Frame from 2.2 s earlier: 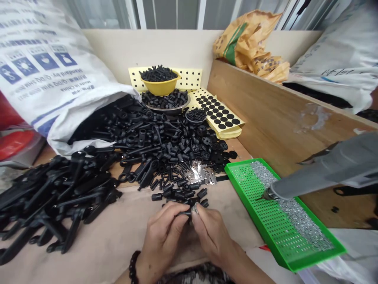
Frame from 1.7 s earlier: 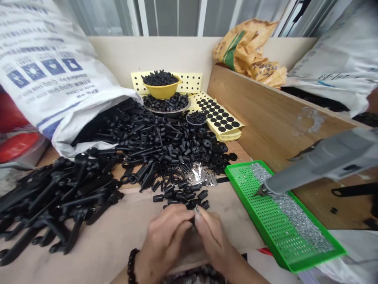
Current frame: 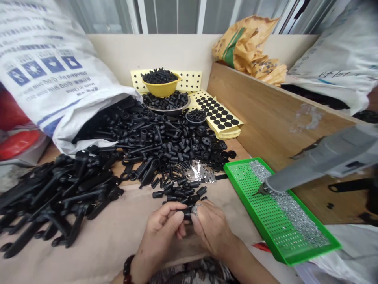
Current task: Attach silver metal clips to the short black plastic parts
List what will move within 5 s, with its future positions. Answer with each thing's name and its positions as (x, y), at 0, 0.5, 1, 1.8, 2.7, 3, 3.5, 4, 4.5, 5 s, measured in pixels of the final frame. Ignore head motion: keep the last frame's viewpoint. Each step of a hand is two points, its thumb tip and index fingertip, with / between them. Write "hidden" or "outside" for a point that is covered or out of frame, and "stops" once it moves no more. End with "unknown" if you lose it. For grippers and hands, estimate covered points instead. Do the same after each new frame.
short black plastic cylinder: (187, 213) (187, 219) (180, 214) (184, 219) (169, 214) stops
left hand: (186, 212)/(188, 210) (180, 225)/(189, 221) (177, 217)/(181, 211) (181, 224)/(186, 215) (152, 183)/(160, 185) (152, 182)/(160, 184) (161, 178)/(168, 175) (179, 184)/(177, 184) (157, 168)/(163, 169) (174, 181)/(181, 179)
right hand: (196, 216)/(195, 227) (195, 214)/(190, 218) (187, 207)/(188, 223) (194, 209)/(195, 224) (199, 186)/(204, 195) (197, 186)/(202, 197) (185, 193)/(190, 203) (187, 193)/(187, 200) (197, 187)/(199, 197) (198, 187)/(198, 198)

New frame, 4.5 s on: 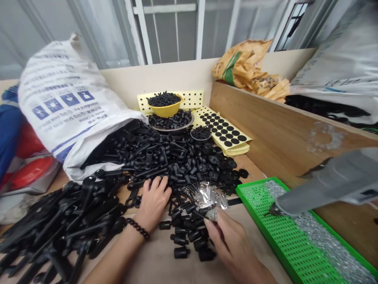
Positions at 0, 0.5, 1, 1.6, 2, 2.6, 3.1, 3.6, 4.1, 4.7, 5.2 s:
short black plastic cylinder: hidden (186, 214) (196, 237) (197, 245) (198, 249) (201, 255) (201, 258) (194, 251) (194, 253) (181, 252) (181, 252)
left hand: (165, 193)/(172, 194) (184, 213)/(192, 210) (199, 239)/(202, 238) (197, 250)/(205, 243) (199, 252)/(205, 247) (201, 257)/(206, 252) (198, 265)/(207, 254) (194, 256)/(201, 251) (195, 259)/(200, 253) (168, 240)/(173, 235) (161, 213)/(170, 214)
right hand: (210, 221)/(214, 234) (212, 223)/(213, 236) (209, 238)/(208, 250) (210, 249)/(209, 261) (210, 251)/(209, 265) (213, 256)/(211, 271) (212, 256)/(206, 268) (204, 251)/(202, 267) (206, 258)/(205, 270) (191, 237)/(196, 247) (196, 231)/(201, 244)

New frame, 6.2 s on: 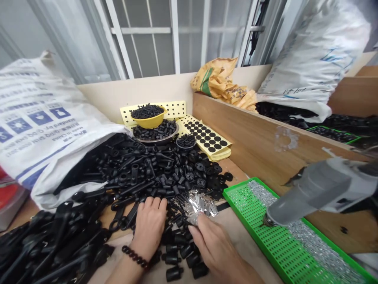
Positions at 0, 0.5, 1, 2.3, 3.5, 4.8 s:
short black plastic cylinder: hidden (179, 224) (191, 251) outside outside (183, 267)
left hand: (164, 209)/(168, 206) (172, 221)/(179, 219) (189, 246)/(193, 248) (186, 282)/(192, 283) outside (181, 273)/(183, 267)
right hand: (196, 225)/(196, 235) (198, 227)/(198, 238) (201, 248)/(201, 258) outside outside (192, 274)/outside

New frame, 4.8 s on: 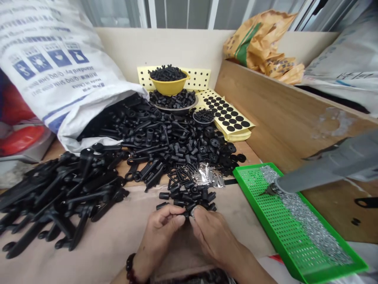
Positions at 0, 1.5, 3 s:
left hand: (184, 217)/(185, 214) (144, 185)/(147, 177) (167, 180)/(166, 177)
right hand: (194, 219)/(192, 228) (167, 171)/(170, 175) (186, 185)/(187, 197)

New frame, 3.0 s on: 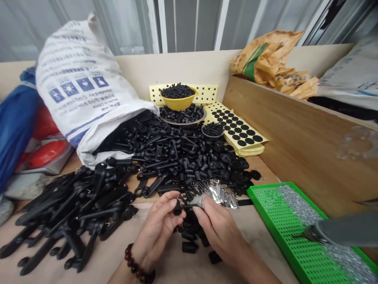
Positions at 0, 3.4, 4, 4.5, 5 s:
short black plastic cylinder: (177, 207) hidden hidden (201, 225) (197, 244)

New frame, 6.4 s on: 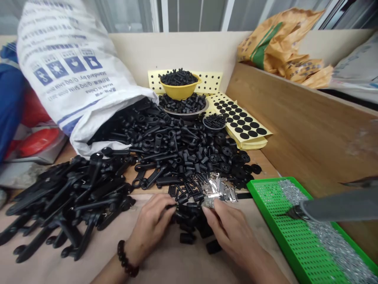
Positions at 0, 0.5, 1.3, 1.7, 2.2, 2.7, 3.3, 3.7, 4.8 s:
short black plastic cylinder: hidden hidden hidden hidden hidden (203, 185) (205, 203) (205, 206) (203, 214)
thin dark metal pin: hidden hidden (186, 183) (204, 182) (218, 183) (212, 189) hidden hidden hidden
left hand: (174, 208)/(178, 207) (177, 188)/(175, 194) (179, 184)/(184, 184) (193, 182)/(197, 180) (195, 170)/(200, 171) (204, 182)/(201, 179) (206, 201)/(203, 198) (205, 206)/(202, 202) (201, 212)/(199, 208)
right hand: (208, 209)/(214, 222) (206, 199)/(210, 212) (202, 196)/(208, 208) (216, 188)/(214, 199) (224, 185)/(222, 196) (219, 194)/(215, 203) (218, 207)/(217, 220) (218, 211)/(217, 225) (216, 217)/(212, 229)

